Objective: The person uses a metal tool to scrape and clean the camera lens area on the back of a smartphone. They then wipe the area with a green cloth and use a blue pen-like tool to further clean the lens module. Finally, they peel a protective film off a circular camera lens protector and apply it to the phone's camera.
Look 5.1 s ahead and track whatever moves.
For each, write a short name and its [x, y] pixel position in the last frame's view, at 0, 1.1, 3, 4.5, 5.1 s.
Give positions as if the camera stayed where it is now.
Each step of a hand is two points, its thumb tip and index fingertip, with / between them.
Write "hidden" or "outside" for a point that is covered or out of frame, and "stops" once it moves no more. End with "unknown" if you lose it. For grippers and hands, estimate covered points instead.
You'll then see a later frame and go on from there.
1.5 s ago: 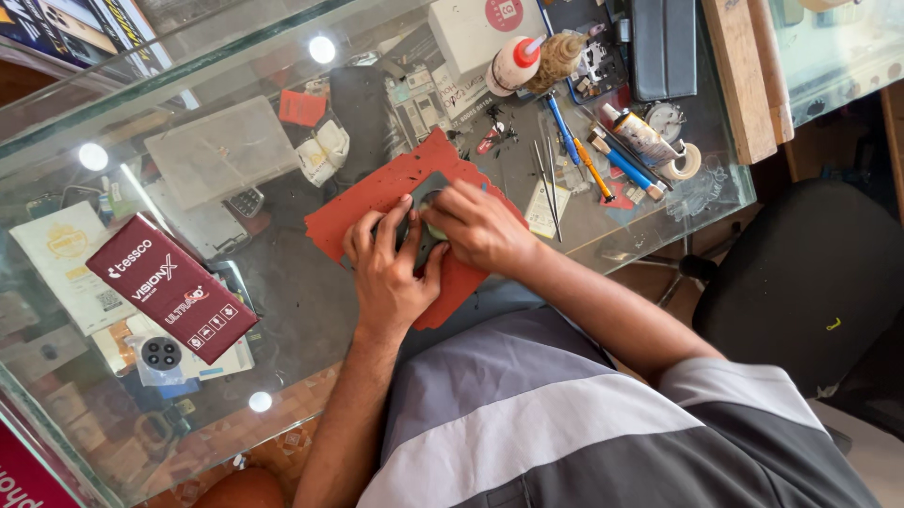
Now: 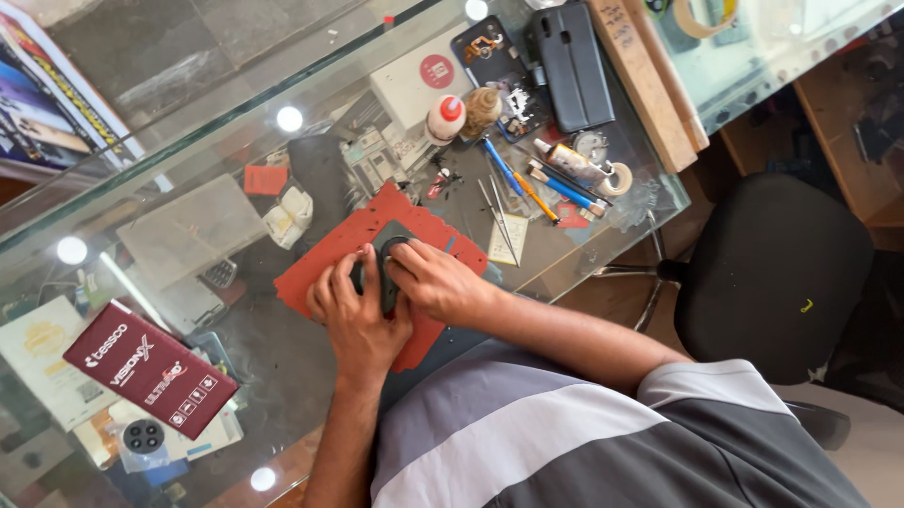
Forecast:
dark green phone back panel: [381, 265] [287, 363] [104, 470] [379, 317] [380, 317]
red rubber mat: [381, 274] [379, 271] [305, 87] [368, 315] [368, 315]
green cloth: hidden [475, 252] [341, 67] [392, 293] [394, 308]
left hand: [405, 284]/[369, 246] [297, 345]/[297, 327] outside/[81, 410] [411, 323]/[367, 283] [407, 323]/[366, 283]
right hand: [404, 290]/[386, 263] [469, 258]/[473, 242] [325, 104]/[312, 93] [413, 295]/[387, 285] [416, 311]/[385, 298]

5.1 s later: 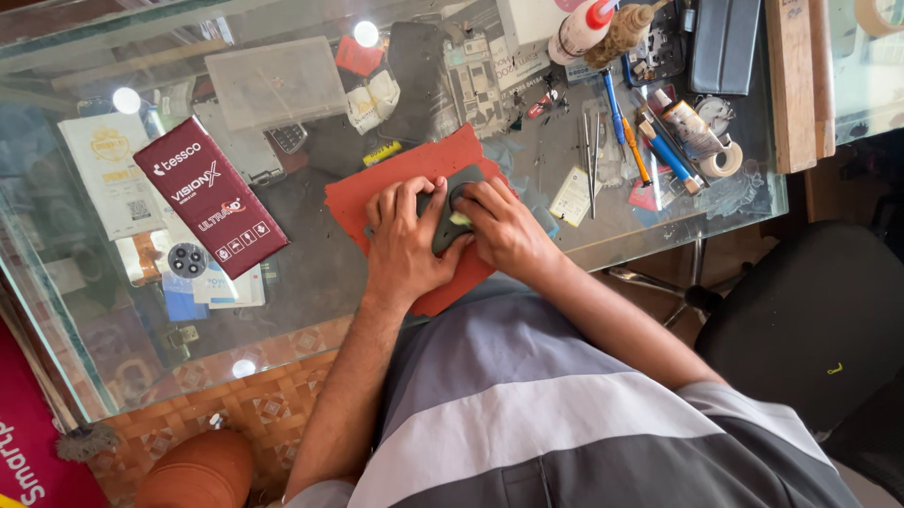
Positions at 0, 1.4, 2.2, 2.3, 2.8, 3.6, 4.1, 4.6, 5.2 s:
dark green phone back panel: [444, 220] [447, 217] [447, 213] [447, 214] [445, 210] [459, 250] [439, 233] stops
green cloth: [460, 217] [479, 210] [483, 220] [461, 223] [554, 193] [532, 192] [462, 211] [471, 211] [445, 192]
left hand: [466, 237]/[444, 181] [468, 235]/[443, 178] [467, 234]/[444, 176] [466, 235]/[444, 176] [465, 218]/[436, 175] [469, 246]/[431, 207] [452, 217]/[425, 188] stops
right hand: [480, 229]/[457, 203] [486, 219]/[471, 197] [491, 228]/[475, 202] [480, 237]/[460, 210] [563, 192]/[557, 171] [533, 203]/[539, 178] [478, 222]/[461, 201] [480, 218]/[466, 195] [458, 207]/[448, 182]

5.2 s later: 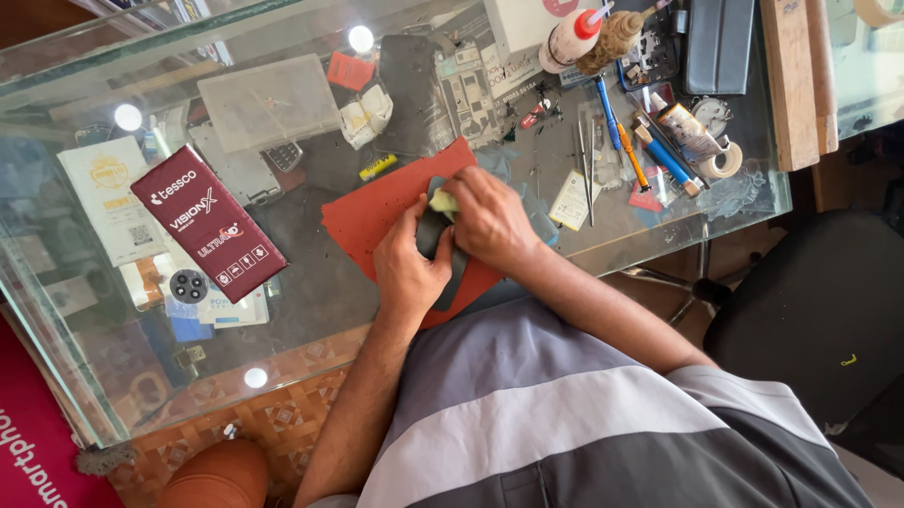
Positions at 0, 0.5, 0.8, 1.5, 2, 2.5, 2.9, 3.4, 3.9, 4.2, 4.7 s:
dark green phone back panel: [441, 243] [441, 243] [442, 246] [445, 259] [453, 294] [422, 244] [415, 240] stops
green cloth: [444, 202] [439, 223] [459, 203] [469, 228] [515, 197] [518, 193] [529, 176] stops
metal tweezers: [586, 171] [586, 171] [586, 171] [586, 171] [586, 171] [586, 171] [593, 143] [556, 153] [589, 165] stops
blue pen-like brush: [667, 159] [667, 159] [667, 159] [667, 159] [667, 159] [667, 159] [667, 159] [667, 159] [661, 134] [656, 139] [563, 180]
left hand: [451, 228]/[426, 198] [452, 240]/[427, 197] [457, 239]/[427, 198] [463, 254]/[431, 214] [462, 304]/[432, 250] [435, 250]/[414, 203] [423, 219]/[397, 189] [539, 284]/[571, 225] [459, 221]/[421, 184] [456, 228]/[419, 194] [456, 243]/[413, 211]
right hand: [457, 216]/[446, 192] [467, 228]/[441, 206] [477, 214]/[455, 192] [491, 227]/[462, 218] [528, 200]/[514, 180] [534, 184]/[533, 157] [596, 159]/[614, 164] [577, 123]/[583, 118] [652, 145]/[662, 125] [651, 144]/[664, 132] [545, 199]/[543, 174]

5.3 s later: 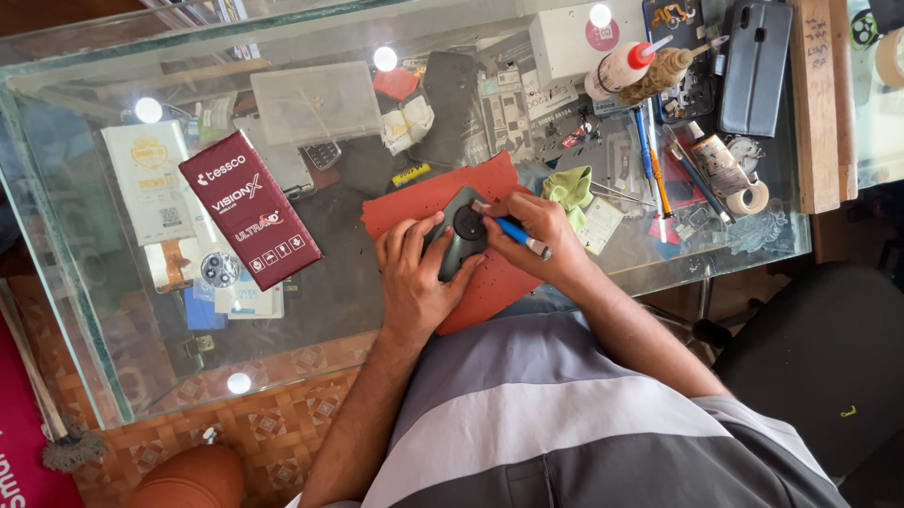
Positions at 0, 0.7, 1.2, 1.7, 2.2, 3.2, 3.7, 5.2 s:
blue pen-like brush: [514, 231] [512, 243] [505, 248] [501, 243] [503, 241] [522, 259] [556, 238] [594, 233]
left hand: [477, 258]/[449, 231] [478, 259]/[449, 233] [476, 260]/[449, 233] [474, 259]/[449, 234] [477, 260]/[448, 233] [477, 255]/[448, 230] [465, 242]/[455, 232] [462, 236]/[458, 229]
right hand: [487, 236]/[491, 228] [485, 245]/[488, 235] [483, 243]/[478, 226] [476, 240]/[485, 232] [481, 239]/[482, 227] [489, 249]/[501, 241] [530, 226]/[536, 215] [571, 217]/[580, 210]

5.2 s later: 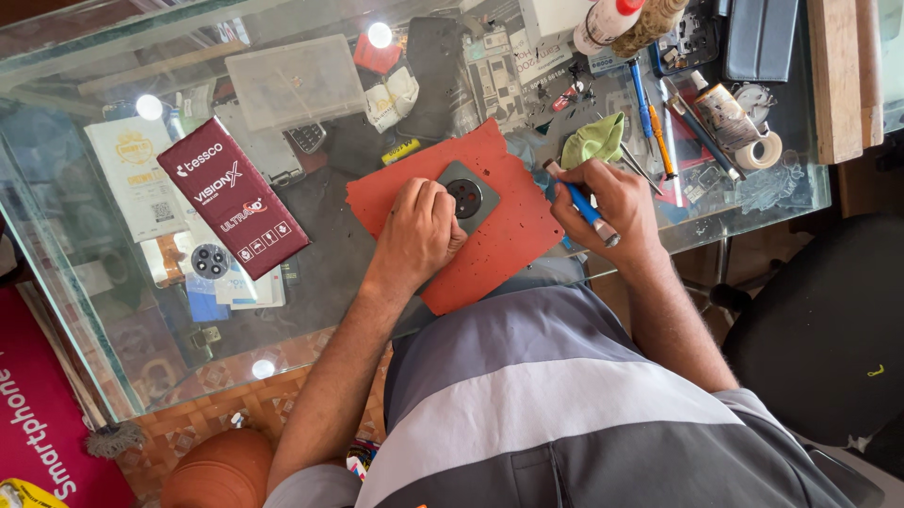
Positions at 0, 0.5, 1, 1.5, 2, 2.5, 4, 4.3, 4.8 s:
blue pen-like brush: [582, 205] [572, 210] [511, 218] [499, 221] [496, 219] [518, 204] [494, 214] [504, 226] [488, 203]
left hand: [448, 216]/[443, 210] [440, 208]/[436, 209] [464, 224]/[411, 170] [473, 237]/[429, 190] stops
right hand: [559, 190]/[568, 182] [550, 198]/[558, 189] [497, 223]/[486, 200] [481, 228]/[467, 210] [479, 218]/[467, 195] [496, 208]/[496, 186] [508, 235]/[498, 214] [511, 240]/[501, 220] [493, 223]/[485, 200]

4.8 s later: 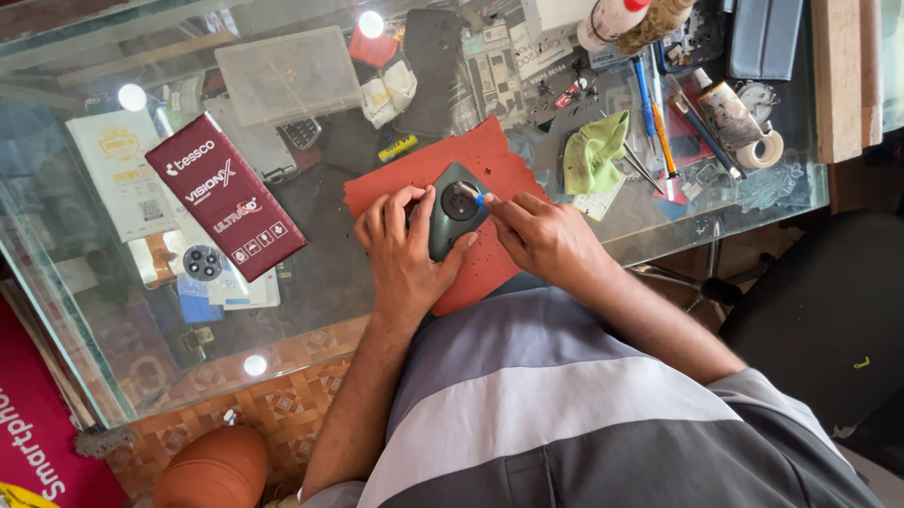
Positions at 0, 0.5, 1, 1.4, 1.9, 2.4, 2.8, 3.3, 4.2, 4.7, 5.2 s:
blue pen-like brush: [492, 202] [494, 202] [490, 210] [484, 202] [489, 200] [491, 218] [497, 226] [490, 216] [491, 214] [476, 217] [488, 236]
right hand: [496, 222]/[489, 198] [508, 226]/[504, 203] [502, 233]/[495, 212] [488, 227]/[483, 208] [495, 225]/[488, 202] [503, 232]/[494, 214] [503, 235]/[498, 217] [500, 238]/[497, 213] [497, 234]/[493, 207] [485, 235]/[477, 205] [496, 257]/[490, 230]

